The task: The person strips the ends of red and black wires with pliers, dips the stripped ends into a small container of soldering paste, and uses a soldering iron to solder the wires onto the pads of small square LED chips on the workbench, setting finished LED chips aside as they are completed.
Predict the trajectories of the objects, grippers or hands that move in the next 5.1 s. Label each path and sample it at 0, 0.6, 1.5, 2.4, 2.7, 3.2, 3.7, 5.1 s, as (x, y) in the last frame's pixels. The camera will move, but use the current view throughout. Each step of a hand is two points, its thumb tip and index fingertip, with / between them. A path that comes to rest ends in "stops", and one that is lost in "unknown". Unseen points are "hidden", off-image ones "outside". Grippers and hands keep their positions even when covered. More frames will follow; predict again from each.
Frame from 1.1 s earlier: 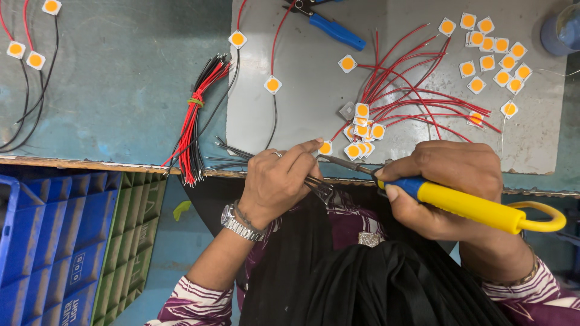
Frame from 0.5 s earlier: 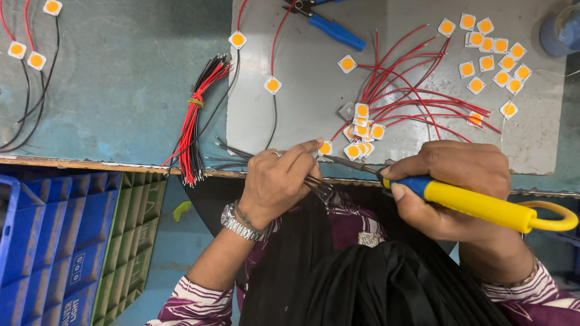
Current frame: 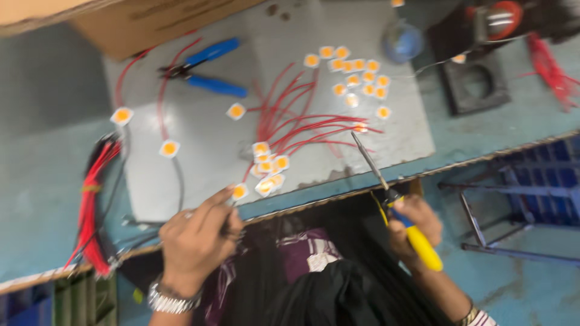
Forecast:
yellow and blue soldering iron: (403, 220) (408, 212) (352, 188) (332, 205) (334, 203) (410, 172) (456, 157) (352, 162)
small bunch of black wires: (181, 230) (183, 231) (192, 218) (192, 220) (191, 221) (201, 250) outside (192, 167)
square LED chip with red lead: (238, 192) (247, 193) (205, 199) (199, 200) (199, 199) (180, 213) (83, 256) (137, 117)
square LED chip with red lead: (236, 111) (236, 111) (236, 111) (236, 111) (236, 111) (236, 111) (236, 111) (230, 142)
left hand: (232, 208)/(226, 213) (227, 209)/(222, 212) (236, 204)/(227, 210) (234, 203)/(225, 210) (232, 203)/(224, 210) (222, 209)/(214, 216) (79, 281)/(59, 292) (220, 150)/(217, 141)
right hand: (392, 219)/(399, 202) (389, 210)/(403, 200) (325, 191)/(325, 178) (299, 204)/(302, 192) (301, 202)/(303, 189) (398, 171)/(398, 154) (481, 170)/(467, 146) (345, 185)/(346, 146)

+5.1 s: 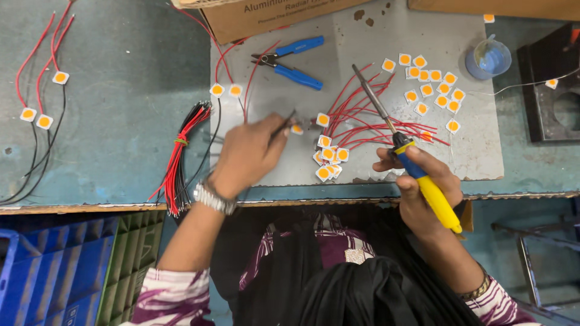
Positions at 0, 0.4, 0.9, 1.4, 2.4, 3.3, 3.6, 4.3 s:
yellow and blue soldering iron: (412, 165) (413, 170) (413, 170) (417, 174) (454, 180) (401, 162) (392, 154) (397, 161)
small bunch of black wires: (258, 145) (251, 168) (254, 164) (247, 159) (246, 157) (251, 158) stops
square LED chip with red lead: (236, 91) (238, 110) stops
square LED chip with red lead: (296, 129) (301, 145) stops
left hand: (285, 135)/(283, 126) (281, 166)/(285, 148) (289, 163)/(293, 150) (283, 153)/(280, 146) (289, 164)/(280, 157) (293, 164)/(296, 143) (290, 162)/(295, 144) (290, 158)/(295, 144)
right hand: (401, 186)/(409, 150) (403, 191)/(413, 155) (404, 191)/(412, 156) (408, 193)/(415, 158) (449, 185)/(444, 158) (369, 156)/(371, 148) (363, 150)/(365, 142) (364, 156)/(368, 146)

